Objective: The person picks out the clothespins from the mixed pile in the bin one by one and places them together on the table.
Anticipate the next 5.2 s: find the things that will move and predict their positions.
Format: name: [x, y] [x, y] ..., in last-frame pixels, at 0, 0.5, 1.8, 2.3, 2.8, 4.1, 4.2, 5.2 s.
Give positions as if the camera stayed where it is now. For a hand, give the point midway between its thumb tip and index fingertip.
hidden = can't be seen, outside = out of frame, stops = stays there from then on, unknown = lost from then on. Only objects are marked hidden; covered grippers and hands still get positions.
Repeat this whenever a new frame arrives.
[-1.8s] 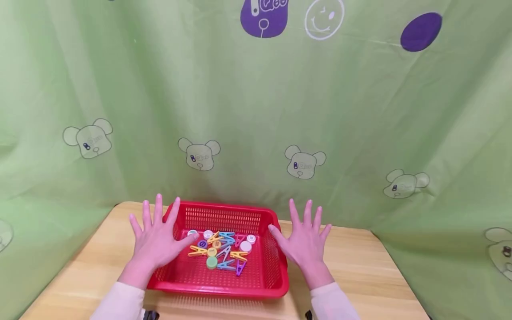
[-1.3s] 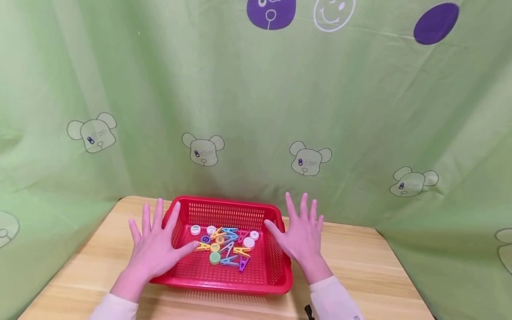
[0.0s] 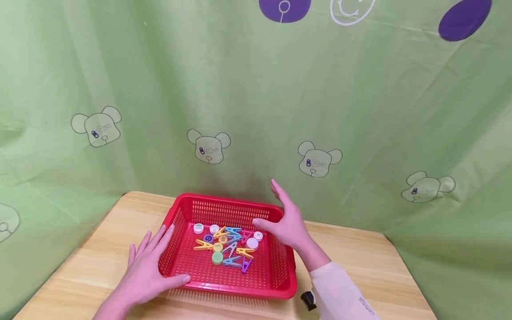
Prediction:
right hand: [275, 198] [275, 190] [260, 194] [251, 201] [245, 207] [236, 212] [237, 213] [239, 233]

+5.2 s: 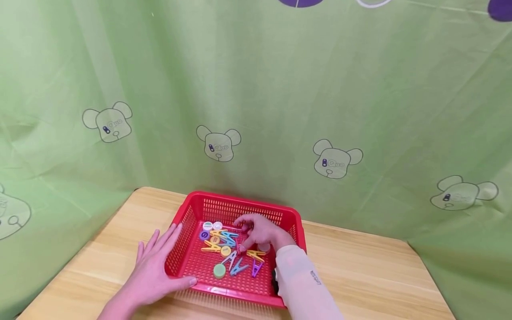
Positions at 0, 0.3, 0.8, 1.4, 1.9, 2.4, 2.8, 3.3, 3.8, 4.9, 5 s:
right hand: [249, 234] [251, 240] [251, 244] [247, 245] [246, 243] [246, 243] [245, 243] [246, 244] [247, 245] [249, 235] [250, 234]

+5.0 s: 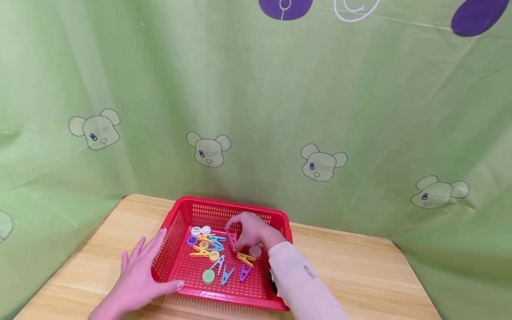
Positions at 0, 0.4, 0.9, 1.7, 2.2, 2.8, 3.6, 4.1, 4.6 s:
pink clothespin: [232, 240] [236, 233] [245, 229] [272, 224] [286, 226] [299, 231] [307, 246] [309, 251] [309, 251]
right hand: [241, 237] [245, 232] [254, 228] [281, 223] [296, 225] [309, 230] [318, 245] [319, 252] [319, 252]

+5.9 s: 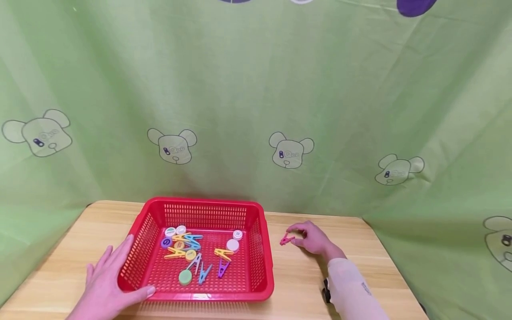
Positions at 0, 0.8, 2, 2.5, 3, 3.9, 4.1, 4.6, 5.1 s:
right hand: [301, 235] [308, 240] [300, 233] [299, 233] [297, 234] [300, 227] [299, 223] [291, 214] [281, 206]

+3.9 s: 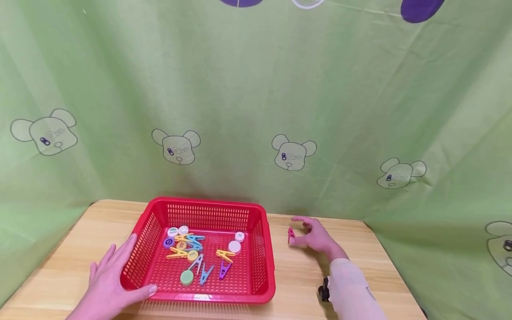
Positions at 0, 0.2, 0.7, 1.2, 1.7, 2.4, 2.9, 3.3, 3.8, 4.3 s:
right hand: [301, 229] [300, 225] [293, 216] [283, 208] [269, 201] [237, 199] [216, 208] [208, 217] [206, 225] [205, 235]

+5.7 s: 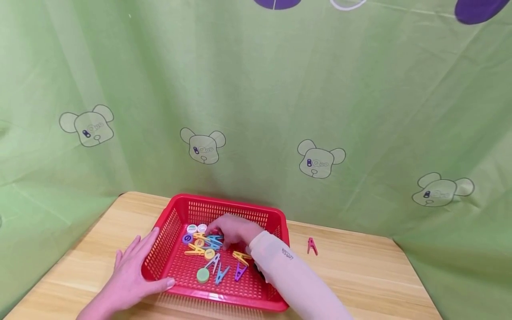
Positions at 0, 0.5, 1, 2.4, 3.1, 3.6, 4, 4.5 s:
bright blue clothespin: [214, 238] [213, 239] [213, 239] [221, 225] [237, 211] [256, 209] [269, 211] [282, 213]
right hand: [225, 241] [225, 240] [224, 240] [231, 225] [247, 212] [267, 210] [279, 212] [293, 215]

